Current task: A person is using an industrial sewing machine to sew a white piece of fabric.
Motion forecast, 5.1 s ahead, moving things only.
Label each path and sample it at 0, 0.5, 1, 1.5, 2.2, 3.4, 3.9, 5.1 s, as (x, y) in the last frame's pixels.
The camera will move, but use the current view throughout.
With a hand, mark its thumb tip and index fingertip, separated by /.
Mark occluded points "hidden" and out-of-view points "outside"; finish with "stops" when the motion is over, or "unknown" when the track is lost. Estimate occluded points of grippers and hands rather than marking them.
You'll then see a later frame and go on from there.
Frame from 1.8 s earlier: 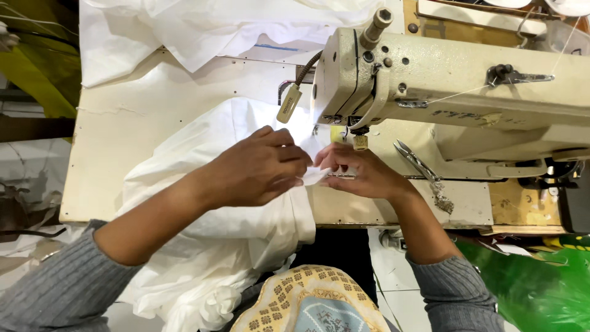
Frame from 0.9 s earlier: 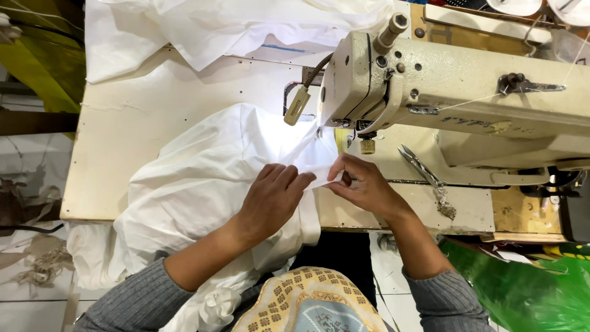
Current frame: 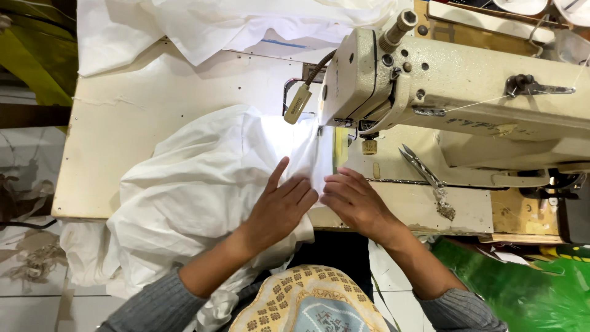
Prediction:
left hand: (310, 192)/(307, 199) (309, 209)/(312, 208) (322, 204)/(319, 198) (309, 200)/(310, 182) (309, 198)/(311, 177) (324, 215)/(324, 183) (302, 190)/(306, 192) (311, 210)/(322, 200)
right hand: (325, 201)/(321, 197) (333, 187)/(325, 184) (330, 185)/(329, 186) (333, 186)/(330, 185) (331, 189)/(326, 184) (326, 195)/(324, 195) (327, 197)/(320, 196) (323, 181)/(314, 181)

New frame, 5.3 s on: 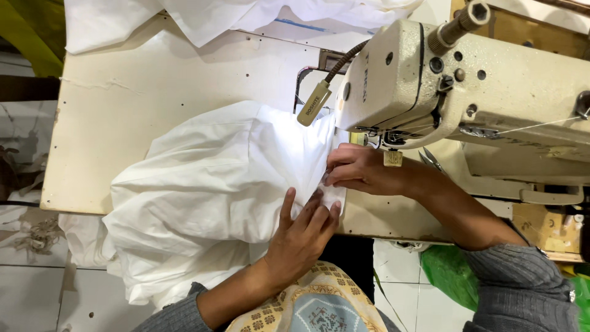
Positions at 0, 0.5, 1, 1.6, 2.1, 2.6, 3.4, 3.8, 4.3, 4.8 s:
white fabric garment: (218, 187) (217, 187) (218, 187) (221, 188) (219, 183) (220, 181) (218, 178) (220, 175) (225, 169) (230, 179)
left hand: (321, 218)/(336, 205) (325, 220)/(337, 205) (320, 219)/(335, 205) (332, 218)/(335, 212) (325, 182)/(351, 156) (332, 194)/(334, 172) (329, 200)/(331, 176) (327, 188)/(331, 165) (327, 163)/(333, 141) (296, 127)/(312, 122)
right hand: (333, 185)/(329, 183) (329, 185)/(338, 187) (325, 190)/(330, 191) (344, 214)/(322, 196) (341, 210)/(331, 199) (342, 212)/(329, 198) (340, 208)/(326, 191) (340, 197)/(326, 179) (340, 172)/(329, 158) (333, 177)/(330, 172)

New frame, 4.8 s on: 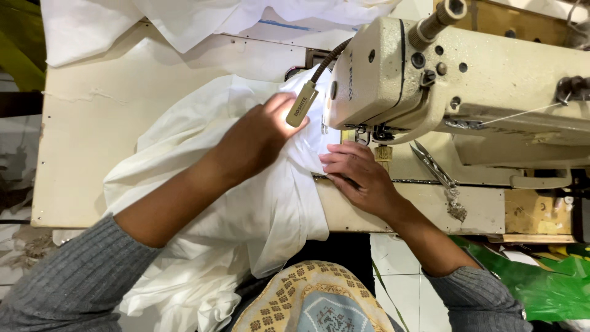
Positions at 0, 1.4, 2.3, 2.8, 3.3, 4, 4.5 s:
white fabric garment: (221, 184) (217, 201) (212, 210) (216, 203) stops
left hand: (285, 128)/(301, 122) (305, 197)/(308, 182) (292, 200)/(340, 192) (303, 199)/(312, 189) (321, 214)/(327, 203) (316, 215)/(321, 210) (321, 218)/(327, 213)
right hand: (324, 176)/(321, 171) (329, 193)/(328, 182) (337, 213)/(337, 214) (331, 216)/(325, 209) (325, 204)/(325, 199) (329, 197)/(325, 195) (323, 181)/(321, 186)

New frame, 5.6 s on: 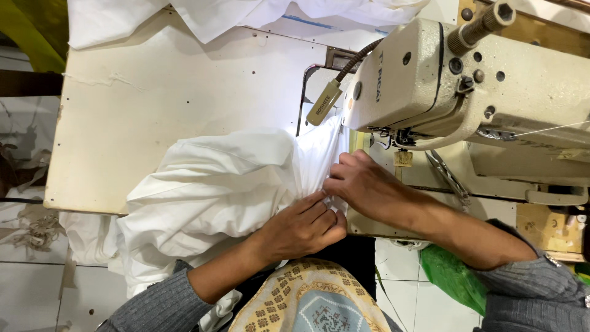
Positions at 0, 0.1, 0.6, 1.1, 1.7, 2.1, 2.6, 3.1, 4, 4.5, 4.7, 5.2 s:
white fabric garment: (229, 196) (229, 196) (230, 194) (233, 191) (231, 191) (230, 191) (230, 189) (230, 192) (226, 186) (230, 180) (230, 180) (230, 195)
left hand: (336, 219)/(341, 216) (338, 222)/(339, 218) (355, 212)/(347, 180) (334, 189)/(331, 182) (328, 175)/(352, 153) (329, 177)/(357, 149) (330, 179)/(355, 151) (333, 206)/(345, 182) (336, 190)/(341, 167) (335, 160)/(338, 142) (334, 158)/(336, 142) (330, 125)/(328, 121)
right hand: (331, 189)/(334, 193) (330, 196)/(330, 193) (351, 215)/(341, 207) (351, 213)/(339, 205) (346, 213)/(336, 205) (348, 215)/(338, 205) (349, 215)/(339, 205) (351, 215)/(340, 207) (349, 197)/(338, 183) (347, 172)/(337, 158) (348, 167)/(337, 153) (339, 167)/(337, 155)

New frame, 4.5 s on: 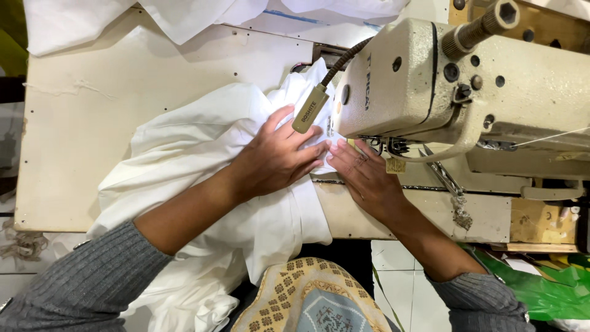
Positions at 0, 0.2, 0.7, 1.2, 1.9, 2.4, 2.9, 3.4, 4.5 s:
white fabric garment: (214, 189) (214, 189) (216, 204) (211, 208) (220, 221) stops
left hand: (323, 164)/(327, 144) (322, 162)/(324, 143) (316, 126)/(315, 122) (296, 124)/(301, 114) (296, 198)/(298, 188) (319, 223)/(308, 219) (324, 220)/(324, 220) (329, 224)/(339, 221) (335, 232)/(335, 226)
right hand: (338, 173)/(326, 160) (338, 168)/(326, 155) (328, 169)/(325, 157) (340, 187)/(337, 183) (339, 209)/(333, 206) (332, 217)/(324, 211) (335, 200)/(330, 197) (339, 184)/(330, 188) (331, 199)/(336, 197)

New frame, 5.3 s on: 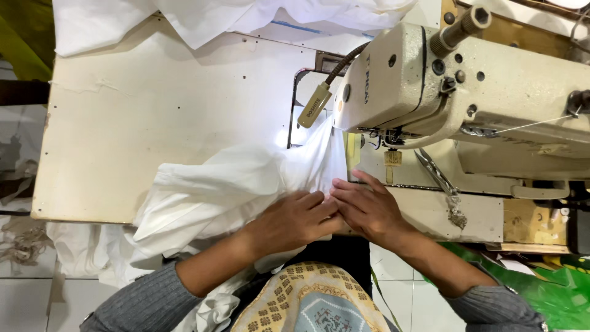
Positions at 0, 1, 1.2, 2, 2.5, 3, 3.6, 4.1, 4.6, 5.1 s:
white fabric garment: (224, 208) (222, 204) (222, 203) (220, 195) (220, 187) (227, 181) (216, 191) (220, 201) (188, 161) (191, 191)
left hand: (337, 221)/(337, 213) (332, 229)/(340, 177) (332, 235)/(332, 189) (325, 216)/(328, 183) (326, 189)/(322, 162) (328, 169)/(328, 143) (298, 213)/(284, 177) (253, 143)/(242, 122) (163, 53)/(237, 70) (305, 203)/(308, 210)
right hand: (338, 212)/(330, 201) (340, 216)/(330, 206) (341, 216)/(328, 206) (339, 207)/(324, 193) (339, 183)/(327, 172) (340, 162)/(329, 153) (311, 155)/(321, 166) (355, 178)/(353, 171) (317, 193)/(323, 204) (328, 221)/(325, 223)

